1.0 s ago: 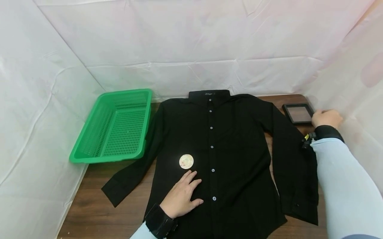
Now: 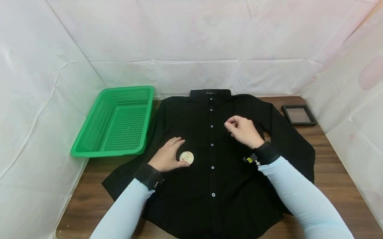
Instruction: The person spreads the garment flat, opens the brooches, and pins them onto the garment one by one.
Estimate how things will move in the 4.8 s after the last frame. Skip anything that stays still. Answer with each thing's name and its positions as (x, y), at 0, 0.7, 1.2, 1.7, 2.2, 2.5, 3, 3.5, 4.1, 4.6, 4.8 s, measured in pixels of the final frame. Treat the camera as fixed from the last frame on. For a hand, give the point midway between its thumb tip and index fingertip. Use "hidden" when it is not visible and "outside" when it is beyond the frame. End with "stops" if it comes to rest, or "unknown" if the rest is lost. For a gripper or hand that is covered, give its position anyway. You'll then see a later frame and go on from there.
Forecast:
round cream patterned brooch: (187, 158) (187, 158) (186, 158) (186, 158) (186, 158) (186, 158) (190, 155) (192, 152) stops

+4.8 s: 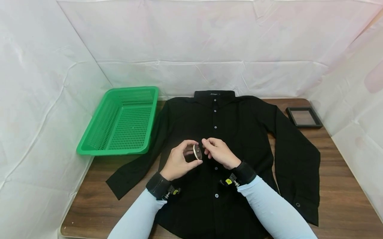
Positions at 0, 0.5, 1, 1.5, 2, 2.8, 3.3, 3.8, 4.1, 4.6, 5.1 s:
round cream patterned brooch: (197, 152) (199, 151) (199, 152) (200, 153) (200, 153) (199, 153) (199, 152) (204, 148) (208, 137) (221, 117) (225, 108)
left hand: (199, 153) (199, 152) (200, 153) (200, 154) (201, 155) (201, 153) (200, 151) (207, 149) (211, 138) (223, 117) (227, 108)
right hand: (202, 145) (200, 148) (200, 149) (200, 150) (200, 151) (202, 154) (202, 156) (207, 151) (221, 140) (240, 119) (241, 114)

